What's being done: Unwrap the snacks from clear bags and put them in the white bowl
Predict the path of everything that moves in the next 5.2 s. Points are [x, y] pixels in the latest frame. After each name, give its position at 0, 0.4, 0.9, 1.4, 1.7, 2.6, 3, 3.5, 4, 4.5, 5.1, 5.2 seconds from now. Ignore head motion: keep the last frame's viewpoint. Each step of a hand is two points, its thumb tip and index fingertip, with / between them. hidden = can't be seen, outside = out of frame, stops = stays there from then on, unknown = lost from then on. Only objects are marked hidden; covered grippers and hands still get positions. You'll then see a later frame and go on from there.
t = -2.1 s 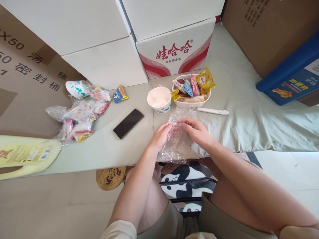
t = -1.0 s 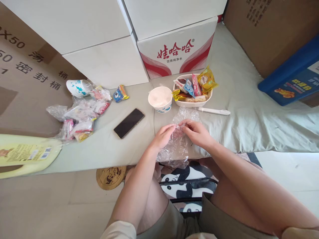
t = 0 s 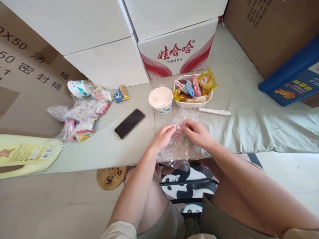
clear plastic bag: [177, 141] [177, 141] [177, 139] [183, 138] [179, 134] [182, 135] [180, 129] [180, 126] [178, 120] [180, 129] stops
left hand: [176, 126]/[179, 126] [176, 126]/[179, 126] [173, 124]/[178, 124] [178, 128]/[178, 123] [177, 128]/[176, 121] [181, 130]/[178, 126] [179, 129]/[176, 122] [177, 128]/[176, 122] [172, 127]/[174, 124] [179, 128]/[173, 128] stops
right hand: [183, 129]/[180, 129] [183, 128]/[180, 127] [180, 130]/[179, 115] [190, 123]/[184, 117] [192, 120]/[193, 104] [187, 121]/[187, 116] [184, 124]/[184, 124] [187, 122]/[183, 117] [185, 127]/[181, 118] [185, 125]/[184, 125] [183, 128]/[181, 128] [183, 129]/[181, 129]

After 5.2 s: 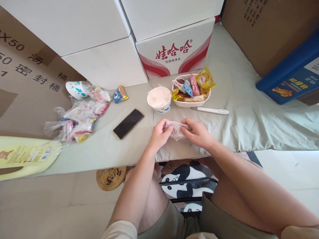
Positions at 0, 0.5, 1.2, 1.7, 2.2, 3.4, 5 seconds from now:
left hand: [175, 126]/[171, 127] [175, 126]/[171, 128] [174, 127]/[173, 128] [175, 128]/[174, 129] [174, 128]/[173, 129] [166, 124]/[168, 127] unknown
right hand: [182, 128]/[180, 128] [181, 129]/[180, 130] [181, 131]/[180, 132] [180, 132]/[180, 134] [180, 132]/[180, 133] [188, 121]/[185, 125] [184, 117]/[181, 120]

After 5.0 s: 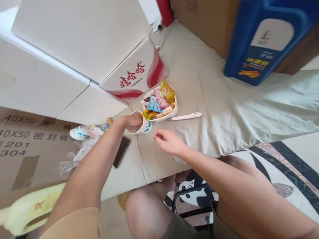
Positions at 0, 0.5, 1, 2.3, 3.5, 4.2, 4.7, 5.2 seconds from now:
clear plastic bag: [106, 125] [106, 125] [109, 125] [156, 141] [149, 137] [157, 139] [158, 140] [158, 142]
blue and yellow snack packets: [106, 125] [106, 125] [110, 124] [157, 142] [149, 138] [158, 140] [159, 141] [158, 143]
white craft knife: [185, 117] [185, 117] [185, 117] [180, 123] [168, 145] [183, 131] [172, 134] [168, 129]
right hand: [155, 139]/[154, 142] [144, 164]/[143, 167] [144, 168]/[145, 170] [175, 127]/[174, 124] [161, 143]/[161, 141] [178, 130]/[179, 127] [167, 136]/[167, 133] [165, 141]/[162, 140]

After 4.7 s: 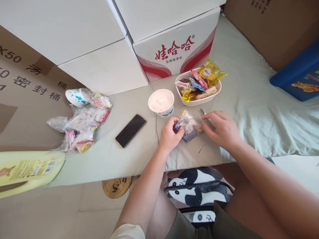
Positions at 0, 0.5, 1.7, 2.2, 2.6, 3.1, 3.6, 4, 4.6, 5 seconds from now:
clear plastic bag: [189, 125] [188, 127] [189, 130] [187, 130] [184, 128] [179, 126] [180, 130] [173, 134] [172, 142] [162, 137]
blue and yellow snack packets: [189, 127] [188, 129] [189, 131] [187, 131] [184, 129] [181, 126] [184, 130] [182, 132] [179, 143] [180, 138]
white craft knife: [212, 121] [218, 124] stops
left hand: [182, 127]/[180, 124] [182, 126]/[184, 121] [182, 127]/[184, 127] [178, 121]/[179, 123] [166, 121]/[167, 120] [159, 120]/[155, 117] [169, 125]/[164, 132] [154, 119]/[152, 130] [156, 120]/[155, 132] [144, 118]/[143, 127]
right hand: [204, 123]/[201, 121] [198, 128]/[193, 126] [198, 130]/[193, 128] [194, 133]/[187, 125] [212, 123]/[203, 124] [200, 127]/[199, 129] [202, 129]/[197, 128] [193, 137]/[192, 141] [187, 151]/[177, 136] [186, 143]/[177, 129]

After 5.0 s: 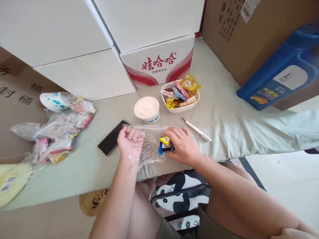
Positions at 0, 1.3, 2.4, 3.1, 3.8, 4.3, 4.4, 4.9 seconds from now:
clear plastic bag: [148, 144] [163, 140] [153, 140] [164, 138] [163, 140] [166, 137] [165, 137] [167, 134]
blue and yellow snack packets: [165, 145] [203, 85] [182, 91] stops
left hand: [130, 125]/[129, 134] [143, 128]/[141, 135] [126, 130]/[123, 135] [148, 155]/[144, 159] [149, 146]/[148, 146] [145, 144]/[142, 145] [144, 142]/[139, 144] [146, 143]/[139, 134]
right hand: [171, 149]/[162, 136] [191, 93]/[199, 80] [174, 148]/[171, 148] [178, 140]/[175, 132] [175, 155]/[170, 139] [189, 132]/[191, 121] [185, 135]/[188, 120] [191, 128]/[191, 120]

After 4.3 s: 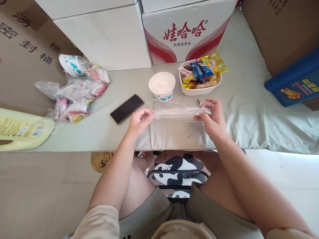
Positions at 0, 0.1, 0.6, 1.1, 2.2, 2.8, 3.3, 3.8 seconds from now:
clear plastic bag: [175, 114] [175, 113] [177, 111] [174, 113] [188, 165] [178, 128] [174, 126] [178, 135]
left hand: [154, 116]/[150, 118] [153, 114]/[148, 116] [156, 114]/[149, 106] [153, 118]/[152, 112] [169, 125]/[167, 120] [156, 111]/[167, 111] [174, 120]/[175, 117] [168, 117]/[169, 116]
right hand: [199, 113]/[204, 102] [195, 115]/[201, 102] [203, 110]/[204, 102] [196, 117]/[194, 101] [177, 131]/[171, 121] [179, 126]/[180, 115] [181, 124]/[180, 127] [188, 115]/[186, 118]

